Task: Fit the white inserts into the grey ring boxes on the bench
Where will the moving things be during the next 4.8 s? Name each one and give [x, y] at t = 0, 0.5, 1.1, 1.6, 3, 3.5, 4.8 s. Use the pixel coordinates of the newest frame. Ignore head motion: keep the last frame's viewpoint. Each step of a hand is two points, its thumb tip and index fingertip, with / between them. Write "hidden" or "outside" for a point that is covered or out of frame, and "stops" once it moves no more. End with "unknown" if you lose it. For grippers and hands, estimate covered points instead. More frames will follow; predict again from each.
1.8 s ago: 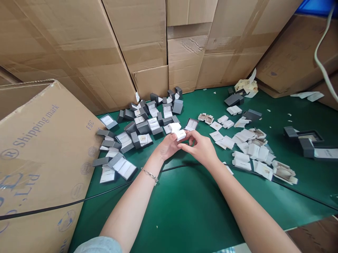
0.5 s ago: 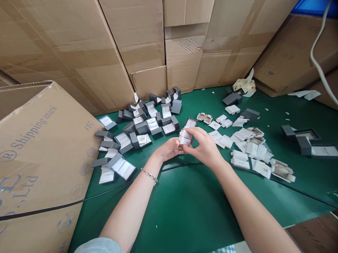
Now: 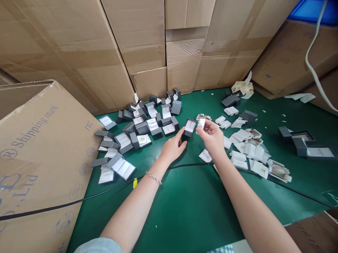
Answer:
white folded ring insert: [201, 124] [188, 132] [186, 135] [188, 136] [187, 136] stops
left hand: [185, 141]/[185, 129] [182, 139]/[185, 140] [181, 140]/[185, 140] [184, 138]/[185, 136] stops
right hand: [197, 128]/[200, 121] [188, 137]/[188, 127] [187, 139]/[184, 130] [187, 138]/[186, 131] [186, 139]/[183, 131] [186, 140]/[183, 132] [186, 141]/[183, 134]

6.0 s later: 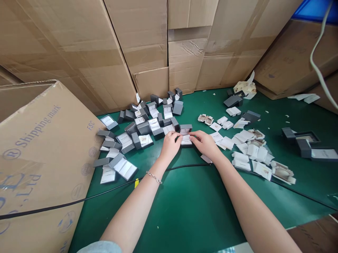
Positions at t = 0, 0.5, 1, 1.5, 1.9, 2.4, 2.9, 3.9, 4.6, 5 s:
white folded ring insert: [186, 140] [186, 141] [189, 142] [188, 143] [188, 143] [187, 140] [188, 144] [191, 110] hidden hidden
grey ring box with white lining: [185, 135] [186, 136] [188, 136] [188, 137] [188, 137] [188, 135] [190, 138] [193, 109] [199, 99] [199, 99]
grey ring box: [178, 108] [178, 108] [178, 108] [178, 108] [178, 108] [178, 108] [178, 108] [178, 108] [184, 107] [185, 117]
left hand: [181, 136]/[183, 137] [183, 138]/[185, 139] [185, 140]/[187, 138] [184, 139]/[186, 140] [184, 139]/[183, 140] [188, 140]/[187, 136] [186, 143]/[190, 138] [182, 139]/[184, 135] [181, 140]/[186, 138] [182, 138]/[182, 129]
right hand: [190, 138]/[187, 136] [189, 136]/[189, 136] [191, 134]/[190, 138] [191, 135]/[191, 139] [190, 136]/[192, 137] [189, 140]/[196, 143] [192, 136]/[191, 134] [195, 106]/[202, 100] [185, 103]/[184, 102] [190, 112]/[188, 115]

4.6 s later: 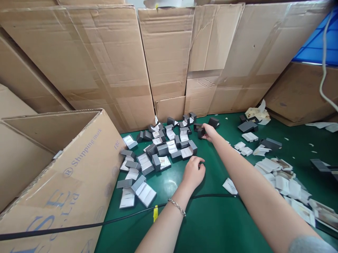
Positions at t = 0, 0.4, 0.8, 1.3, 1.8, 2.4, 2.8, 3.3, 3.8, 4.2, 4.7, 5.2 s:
grey ring box: [200, 130] [203, 140] [209, 159] [211, 161] [211, 161] [211, 161] [212, 161] [211, 162] [212, 161] stops
grey ring box: hidden hidden [192, 132] [210, 141] stops
grey ring box: [247, 126] [247, 126] [247, 126] [247, 126] [243, 126] [220, 126] [220, 141] stops
grey ring box: [247, 118] [247, 118] [247, 118] [246, 117] [244, 117] [219, 119] [201, 128] [201, 132] stops
white lining card: [250, 172] [250, 172] [250, 172] [250, 172] [250, 172] [250, 172] [250, 172] hidden hidden hidden [248, 169] [230, 152]
left hand: [201, 165]/[206, 163] [201, 163]/[200, 153] [210, 168]/[208, 160] [212, 171]/[210, 166] [211, 171]/[210, 166] [212, 171]/[210, 165] [213, 171]/[211, 162] [210, 171]/[209, 163] [209, 170]/[211, 163] [209, 169]/[211, 163] [207, 169]/[210, 163] [204, 168]/[210, 163]
right hand: [201, 127]/[200, 125] [207, 136]/[204, 138] [194, 136]/[191, 135] [245, 113]/[248, 114] [237, 119]/[244, 119] [222, 131]/[217, 125] [205, 135]/[201, 132] [207, 130]/[200, 126] [242, 155]/[240, 154] [238, 161]/[238, 163] [247, 168]/[245, 173] [239, 156]/[235, 157]

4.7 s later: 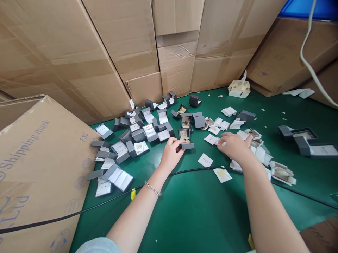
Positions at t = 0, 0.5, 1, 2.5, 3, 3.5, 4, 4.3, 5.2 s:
white lining card: [222, 143] [203, 129] [208, 131] [189, 133] [182, 142] [190, 137] [189, 139] [187, 139] [187, 142]
left hand: [183, 149]/[186, 143] [180, 148]/[186, 143] [180, 149]/[187, 144] [173, 143]/[178, 144] [178, 142]/[179, 149] [185, 145]/[183, 144] [188, 150]/[188, 149] stops
right hand: [220, 143]/[219, 147] [210, 133]/[207, 133] [210, 130]/[211, 132] [193, 140]/[191, 139] [189, 143]/[188, 138] [193, 136]/[194, 138] [193, 136]/[192, 137] [192, 137]/[191, 138] [192, 139]/[190, 140]

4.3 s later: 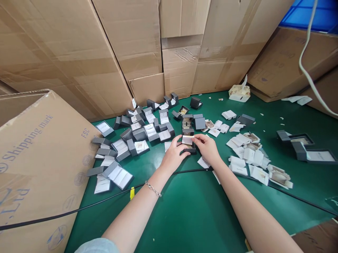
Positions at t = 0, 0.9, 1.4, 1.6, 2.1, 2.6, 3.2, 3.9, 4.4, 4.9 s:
grey ring box: [188, 142] [188, 142] [187, 142] [187, 143] [193, 145] [194, 146] [196, 148] [192, 145] [188, 141] [188, 143]
white lining card: [188, 140] [188, 142] [186, 142] [186, 142] [191, 144] [191, 146] [193, 148] [189, 145] [187, 142] [188, 143]
white lining card: [208, 138] [208, 138] [208, 138] [208, 138] [208, 138] hidden hidden hidden [208, 137] [201, 132]
left hand: [189, 152]/[190, 152] [188, 153]/[188, 152] [188, 154]/[189, 154] [189, 155]/[189, 156] [191, 157]/[190, 159] [192, 158]/[191, 160] [194, 158]/[193, 162] [191, 154]/[191, 157] [186, 149]/[189, 150] [186, 149]/[189, 149]
right hand: [193, 138]/[192, 139] [192, 140]/[190, 141] [191, 141]/[189, 141] [190, 142]/[191, 144] [189, 145]/[192, 134] [188, 143]/[192, 144] [193, 141]/[197, 146] [194, 139]/[196, 139] [206, 139]/[210, 137] [198, 136]/[200, 139]

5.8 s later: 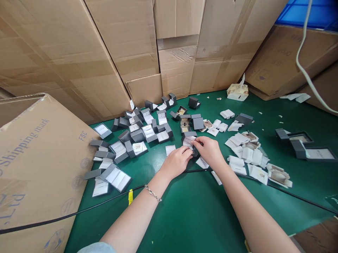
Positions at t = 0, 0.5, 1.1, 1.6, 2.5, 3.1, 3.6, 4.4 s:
grey ring box: [191, 145] [195, 145] [182, 136] [186, 142] [187, 142] [188, 145] [187, 144] [186, 140]
white lining card: [189, 142] [193, 145] [181, 134] [186, 139] [187, 140] hidden hidden hidden
white folded ring insert: [206, 124] [206, 124] [206, 124] [206, 124] [215, 116] [188, 136] [189, 136] [177, 143]
white lining card: [202, 163] [202, 163] [204, 162] [205, 149] [205, 149] [205, 149] hidden hidden
left hand: [191, 156]/[192, 157] [192, 158]/[193, 160] [183, 149]/[186, 149] [187, 152]/[189, 153] [187, 152]/[189, 152] [187, 151]/[190, 146] [187, 150]/[190, 146] [180, 145]/[172, 133]
right hand: [193, 141]/[194, 146] [196, 138]/[196, 139] [201, 152]/[204, 150] [210, 136]/[210, 136] [214, 133]/[210, 124] [202, 135]/[197, 134] [192, 140]/[191, 138] [184, 149]/[180, 146]

